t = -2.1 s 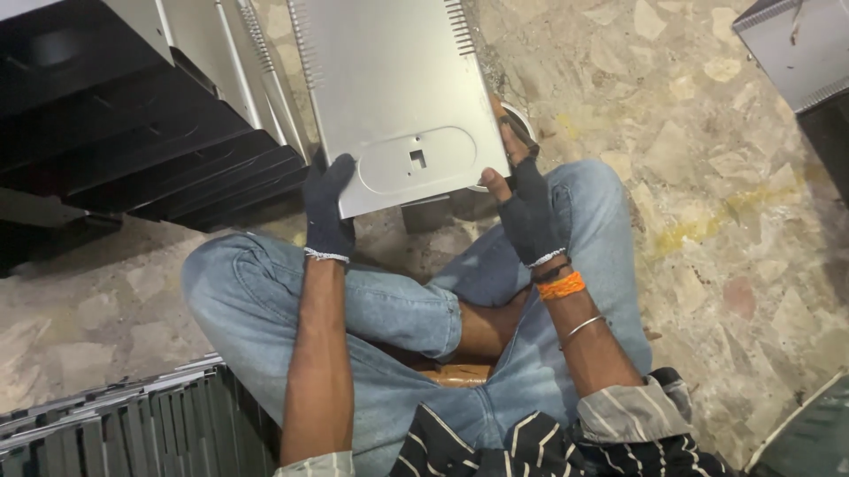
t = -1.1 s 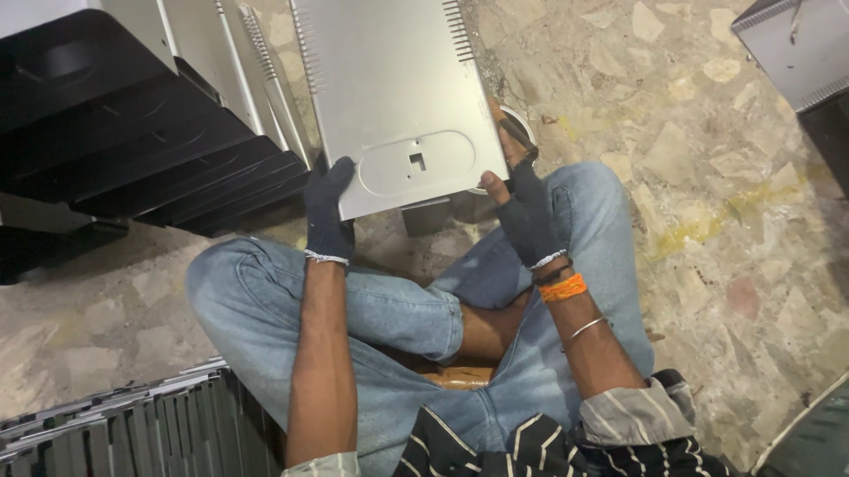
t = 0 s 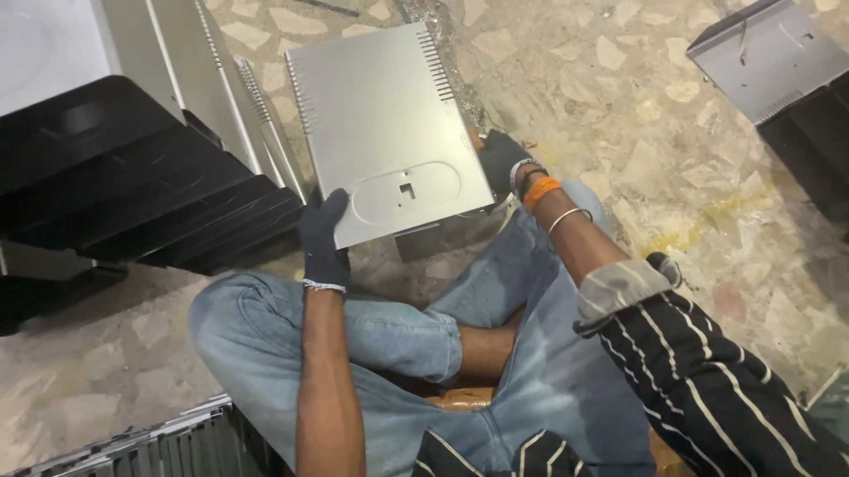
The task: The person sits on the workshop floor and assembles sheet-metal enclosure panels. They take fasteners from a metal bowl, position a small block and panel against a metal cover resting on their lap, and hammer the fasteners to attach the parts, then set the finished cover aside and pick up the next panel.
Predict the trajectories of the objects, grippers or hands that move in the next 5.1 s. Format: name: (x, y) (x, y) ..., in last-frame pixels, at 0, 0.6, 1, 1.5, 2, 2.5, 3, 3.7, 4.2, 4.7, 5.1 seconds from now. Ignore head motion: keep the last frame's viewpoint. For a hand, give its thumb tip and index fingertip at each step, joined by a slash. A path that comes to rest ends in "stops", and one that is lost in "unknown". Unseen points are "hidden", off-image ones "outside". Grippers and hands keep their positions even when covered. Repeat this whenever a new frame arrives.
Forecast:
wooden-handled hammer: (476, 139) (493, 151) (452, 204) (513, 152) (457, 183) (462, 228) (451, 201) (462, 187) (475, 197) (471, 182) (513, 117)
right hand: (468, 150)/(484, 148) (503, 240)/(502, 223) (456, 280)/(473, 239) (493, 220)/(517, 184) (465, 246)/(503, 227) (472, 279)/(488, 259) (441, 226)/(480, 223) (478, 226)/(497, 212) (478, 207)/(499, 196) (464, 213)/(491, 197) (484, 120)/(502, 105)

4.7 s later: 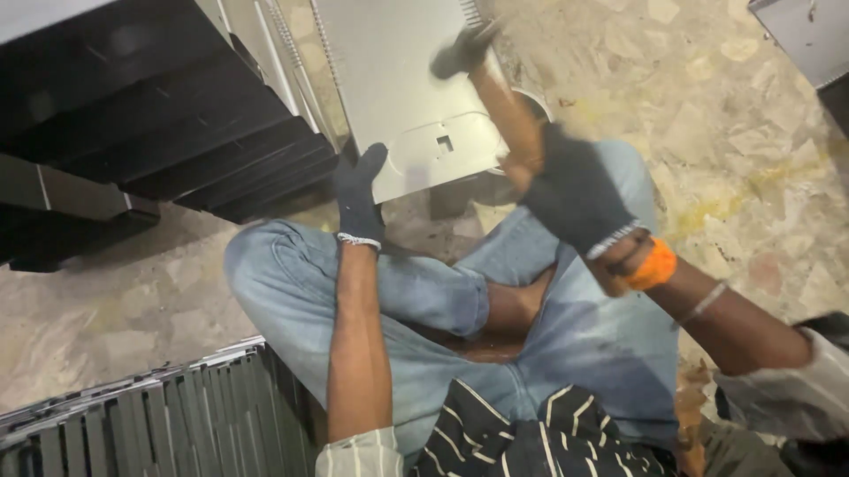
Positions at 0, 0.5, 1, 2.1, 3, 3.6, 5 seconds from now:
silver vented sheet-metal cover: (411, 82) (415, 83) (416, 77) (428, 27) outside outside outside
wooden-handled hammer: (515, 130) (560, 63) (546, 118) hidden (490, 82) (497, 83) (497, 83)
silver vented sheet-metal cover: (807, 34) (807, 34) (807, 34) (807, 34) (807, 34) (807, 34) outside
left hand: (380, 146)/(373, 127) (379, 146)/(371, 127) (380, 148)/(369, 125) (368, 140)/(371, 135) (522, 76)/(508, 42) (522, 62)/(512, 40) (453, 120)/(450, 94)
right hand: (505, 162)/(535, 147) (529, 64)/(550, 48) (533, 118)/(517, 101) (543, 50)/(531, 22) (536, 28)/(539, 5) (602, 12)/(610, 13) outside/(798, 2)

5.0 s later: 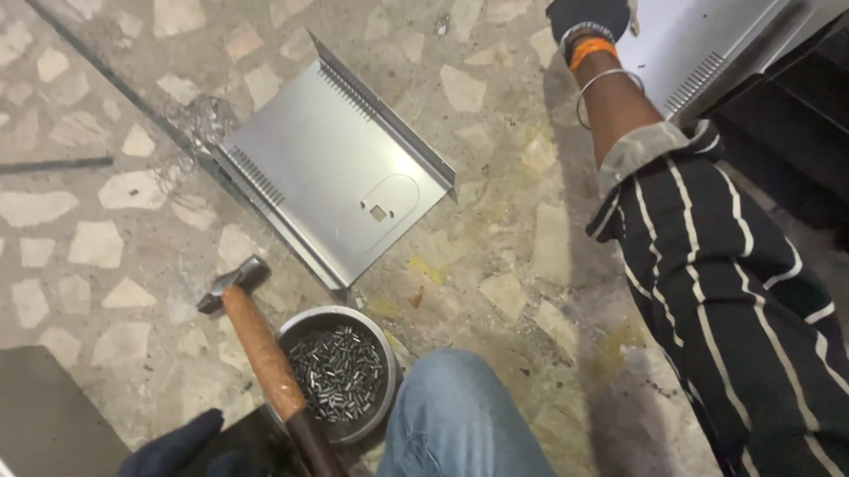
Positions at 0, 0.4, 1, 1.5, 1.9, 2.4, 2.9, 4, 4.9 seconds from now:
silver vented sheet-metal cover: (696, 46) (620, 63) (509, 198) hidden hidden hidden hidden outside outside
left hand: (215, 457)/(195, 424) outside (394, 279)/(389, 245) (420, 297)/(455, 279) (474, 340)/(419, 278) (580, 468)/(580, 461) outside outside outside
right hand: (551, 12)/(572, 12) (475, 106)/(496, 99) (414, 223)/(418, 201) (542, 437)/(549, 384) outside outside (651, 460)/(538, 358) (347, 343)/(340, 323) (300, 364)/(301, 353)

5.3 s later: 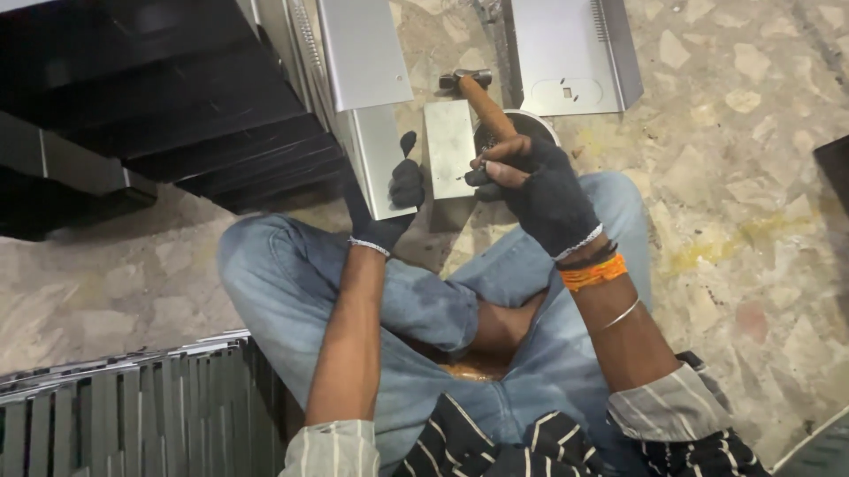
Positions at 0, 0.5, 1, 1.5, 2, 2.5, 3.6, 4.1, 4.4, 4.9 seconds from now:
silver vented sheet-metal cover: (365, 86) (389, 84) (400, 89) (415, 88) (420, 89) (447, 91) (454, 102) stops
left hand: (358, 156)/(411, 137) (361, 146)/(418, 139) (364, 145)/(425, 139) (371, 145)/(399, 168) (373, 146)/(408, 158) (379, 161)/(387, 148) (391, 160)/(393, 140) stops
right hand: (494, 167)/(492, 157) (468, 175)/(469, 172) (471, 168)/(475, 163) (464, 153)/(481, 149) (474, 163)/(497, 146) (581, 167)/(543, 141) (566, 181)/(543, 159) (562, 182)/(539, 158) (562, 180)/(538, 155) (566, 174)/(539, 151)

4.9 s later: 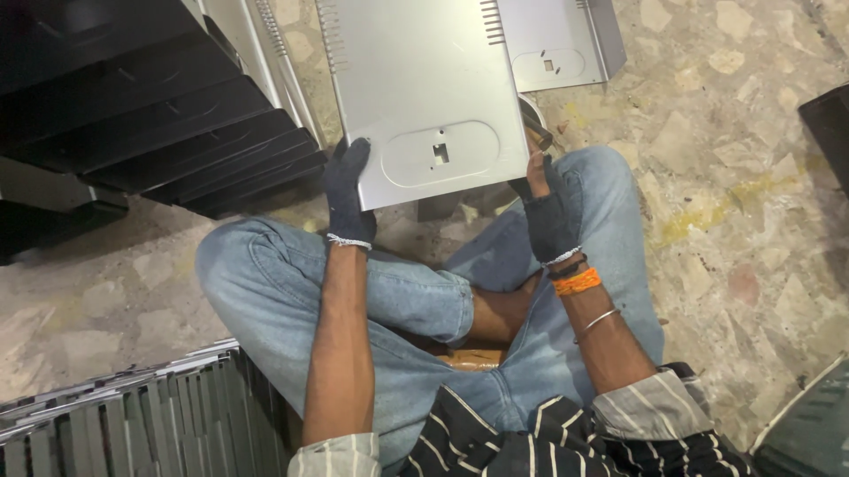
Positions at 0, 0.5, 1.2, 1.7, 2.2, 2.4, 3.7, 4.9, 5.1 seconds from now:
wooden-handled hammer: (535, 130) (535, 130) (535, 130) (535, 130) (535, 130) (535, 130) (582, 66) (492, 186) (501, 185)
silver vented sheet-metal cover: (423, 80) (416, 80) (413, 83) (414, 79) (414, 80) (412, 80) (409, 84) stops
right hand: (538, 147)/(511, 127) (544, 157)/(517, 140) (536, 149)/(507, 139) (535, 146)/(508, 134) (534, 145)/(509, 137) (533, 147)/(508, 148) (548, 143)/(549, 117) (487, 223)/(493, 187) (481, 219)/(500, 190)

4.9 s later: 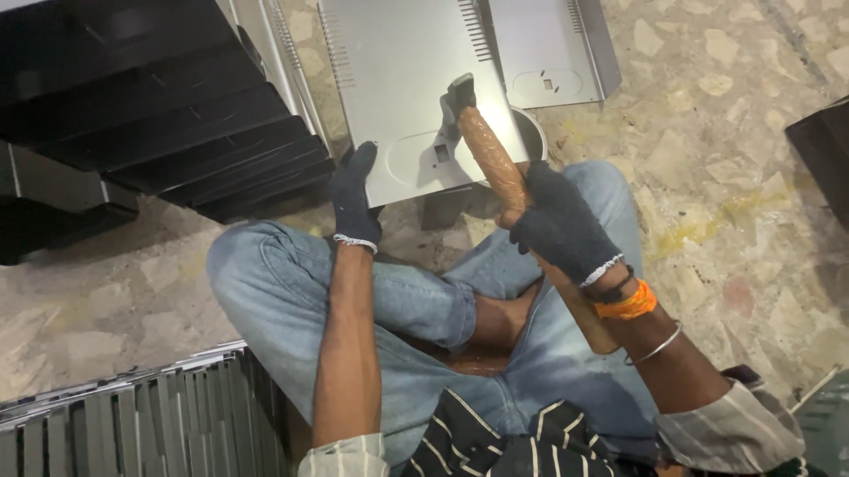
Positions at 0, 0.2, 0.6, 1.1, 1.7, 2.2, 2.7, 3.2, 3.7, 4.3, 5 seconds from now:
wooden-handled hammer: (507, 183) (517, 180) (511, 183) (509, 213) (512, 214) (501, 214) (634, 130) (671, 130) (552, 170) (559, 142) (513, 111)
silver vented sheet-metal cover: (418, 90) (419, 88) (418, 84) (424, 90) (425, 90) (416, 90) (421, 90) (417, 92) (414, 93) (388, 71) (417, 52)
left hand: (368, 149)/(371, 137) (371, 149)/(371, 138) (374, 149)/(374, 138) (375, 149)/(374, 141) (376, 148)/(376, 139) (372, 147)/(369, 137) (377, 147)/(373, 137) (375, 149)/(372, 139) (367, 147)/(368, 140) (332, 165)/(361, 139) (349, 155)/(379, 144)
right hand: (500, 219)/(506, 185) (496, 214)/(514, 187) (494, 218)/(518, 201) (507, 224)/(517, 187) (500, 234)/(511, 221) (485, 235)/(507, 222) (558, 141)/(591, 129) (628, 132)/(639, 140) (518, 193)/(537, 192) (539, 141)/(546, 149) (518, 121)/(525, 105)

